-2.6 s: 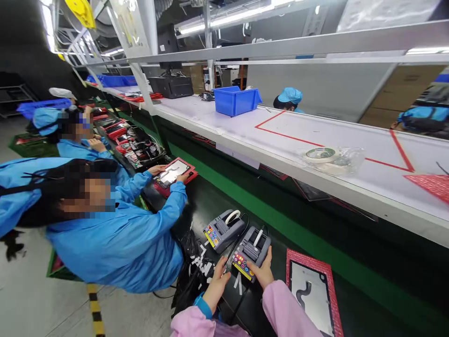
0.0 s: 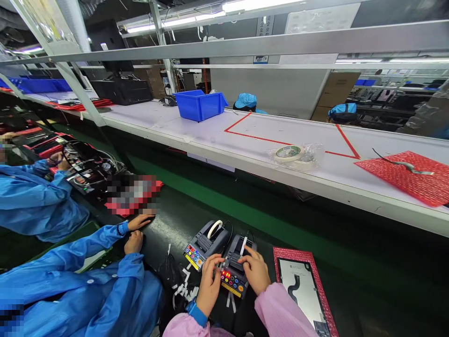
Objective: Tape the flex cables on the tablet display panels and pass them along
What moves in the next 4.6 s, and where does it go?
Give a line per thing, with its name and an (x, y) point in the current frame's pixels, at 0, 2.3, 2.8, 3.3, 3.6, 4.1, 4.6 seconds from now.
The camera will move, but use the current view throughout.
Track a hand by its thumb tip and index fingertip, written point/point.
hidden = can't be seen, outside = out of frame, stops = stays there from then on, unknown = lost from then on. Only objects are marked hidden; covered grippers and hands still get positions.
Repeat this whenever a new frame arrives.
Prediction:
white tape roll: (287, 154) hidden hidden (300, 336) (282, 322) (308, 336) outside
left hand: (219, 268)/(223, 262) (160, 204)/(161, 198) unknown

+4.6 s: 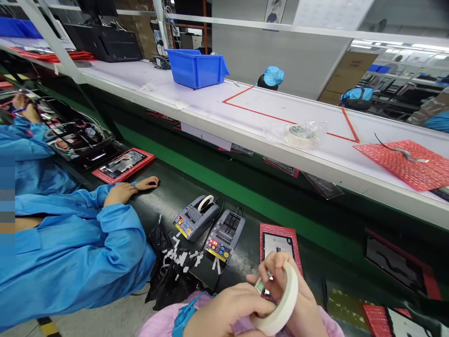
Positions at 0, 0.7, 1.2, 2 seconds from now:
white tape roll: (276, 299) (266, 298) (276, 293) (283, 301)
left hand: outside (271, 328)/(277, 316) outside/(284, 333) (256, 300)/(274, 305)
right hand: (275, 272)/(274, 278) (269, 278)/(262, 268) (268, 261)/(264, 270) (297, 279)/(290, 281)

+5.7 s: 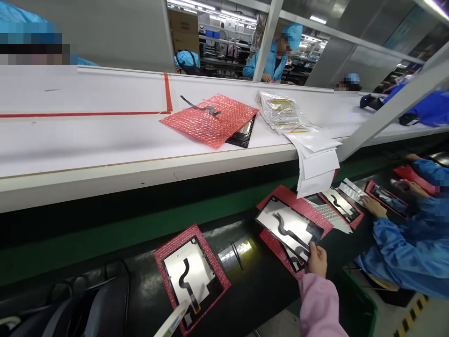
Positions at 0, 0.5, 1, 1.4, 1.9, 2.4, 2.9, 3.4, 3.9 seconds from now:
white tape roll: hidden hidden outside outside outside outside outside outside (101, 329)
tablet display panel with black flex cable on red bubble wrap: (290, 227) (278, 271) (278, 271) (278, 271) (278, 271) (278, 271) hidden hidden hidden
right hand: (305, 240)/(306, 240) (253, 263)/(256, 250) outside outside outside outside outside outside (100, 317)/(113, 304)

